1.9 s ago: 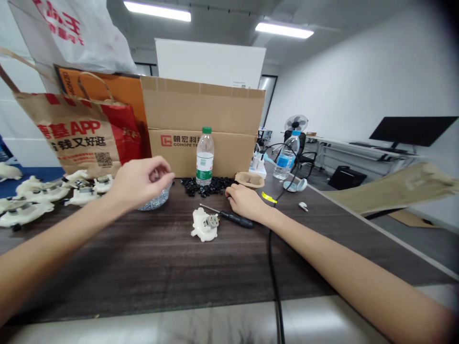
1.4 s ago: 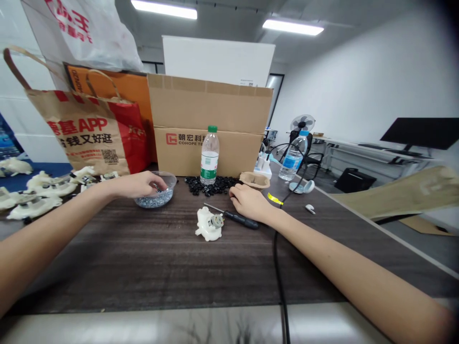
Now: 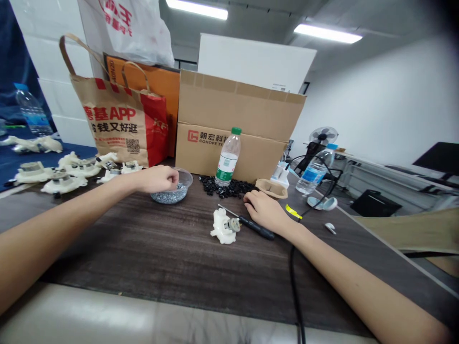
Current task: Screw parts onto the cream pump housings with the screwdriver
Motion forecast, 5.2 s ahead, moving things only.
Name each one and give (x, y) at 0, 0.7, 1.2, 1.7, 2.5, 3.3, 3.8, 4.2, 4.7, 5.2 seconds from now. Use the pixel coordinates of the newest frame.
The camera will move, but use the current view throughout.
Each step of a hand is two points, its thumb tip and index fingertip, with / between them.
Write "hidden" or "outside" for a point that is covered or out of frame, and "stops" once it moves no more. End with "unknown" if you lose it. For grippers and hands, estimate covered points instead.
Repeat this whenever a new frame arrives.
small black plastic part: hidden hidden (233, 239) (235, 229) (235, 235) (240, 228) (243, 228) (240, 230) (235, 234) (234, 237)
left hand: (175, 185)/(173, 188) (214, 239)/(205, 243) (214, 232)/(214, 233) (210, 226)/(209, 227) (213, 230)/(216, 230) (210, 217)/(212, 215) (211, 225)/(218, 225) (214, 228)/(222, 228) (216, 237)/(222, 238) (216, 235)/(221, 238)
right hand: (249, 203)/(245, 205) (258, 202)/(255, 202) (238, 238)/(236, 240) (239, 231)/(238, 228) (239, 238)/(231, 235) (240, 234)/(236, 230) (246, 225)/(236, 222) (240, 230)/(230, 225) (243, 241)/(236, 237) (238, 244)/(233, 238)

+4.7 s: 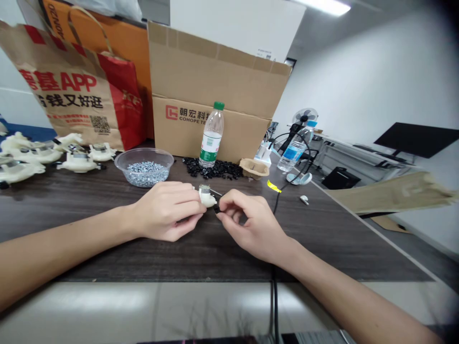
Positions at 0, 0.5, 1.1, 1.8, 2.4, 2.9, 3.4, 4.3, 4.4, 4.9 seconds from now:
small silver screw: hidden hidden hidden hidden hidden hidden (211, 211) (211, 214) (211, 215) (210, 220)
left hand: (197, 214)/(203, 215) (197, 212)/(202, 215) (202, 216)/(212, 215) (204, 216)/(211, 214) (204, 216)/(212, 216) (209, 213)/(212, 212) (209, 217)/(217, 210) (207, 217)/(213, 211) (208, 217)/(213, 212) (208, 222)/(213, 217)
right hand: (224, 215)/(217, 212) (219, 219)/(214, 213) (215, 220)/(216, 215) (214, 217)/(214, 210) (213, 218)/(217, 210) (213, 215)/(216, 208) (216, 213)/(218, 211) (214, 221)/(211, 210) (213, 223)/(212, 212) (212, 226)/(216, 217)

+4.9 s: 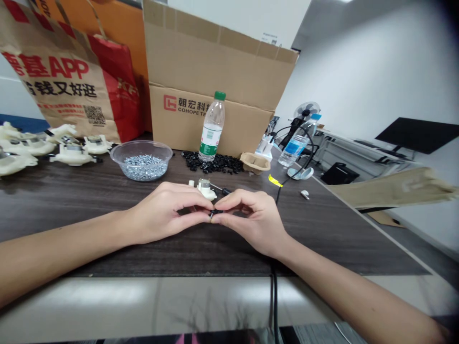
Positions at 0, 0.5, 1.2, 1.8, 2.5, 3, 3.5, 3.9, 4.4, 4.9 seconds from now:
small black plastic part: (216, 212) (219, 212) (208, 217) (205, 222) (215, 205) (216, 206) (215, 205) (215, 206) (215, 207) (213, 209)
small silver screw: (211, 215) (213, 217) (207, 219) (202, 221) (204, 226) (204, 227) (199, 222) (198, 222) (191, 225) (189, 222)
left hand: (209, 216)/(214, 212) (208, 219)/(212, 218) (203, 218)/(205, 219) (200, 220)/(205, 223) (198, 224)/(205, 228) (203, 223)/(212, 229) (200, 217)/(204, 223) (200, 217)/(203, 223) (194, 220)/(195, 224) (192, 211)/(194, 215)
right hand: (213, 221)/(217, 212) (213, 223)/(222, 211) (210, 222)/(210, 219) (210, 226)/(209, 226) (216, 209)/(219, 207) (216, 210)/(219, 207) (216, 211)/(217, 207) (216, 211)/(215, 207) (215, 212)/(215, 209) (212, 215)/(212, 210)

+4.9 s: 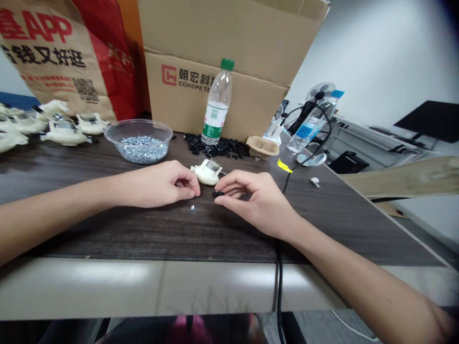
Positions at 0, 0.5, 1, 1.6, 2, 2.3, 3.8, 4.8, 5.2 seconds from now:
small black plastic part: (217, 194) (193, 204) (189, 203) (188, 203) (189, 204) (190, 204) (195, 199) stops
left hand: (194, 196)/(197, 200) (190, 192)/(196, 196) (185, 190)/(194, 194) (186, 201)/(191, 201) (187, 202)/(189, 203) (187, 204)/(187, 206) (190, 203)/(194, 202) (190, 201)/(193, 202) (192, 199)/(193, 201)
right hand: (216, 200)/(217, 195) (197, 204)/(192, 202) (195, 204)/(185, 203) (195, 206)/(185, 204) (195, 206)/(186, 207) (195, 207)/(186, 209) (202, 199)/(192, 199) stops

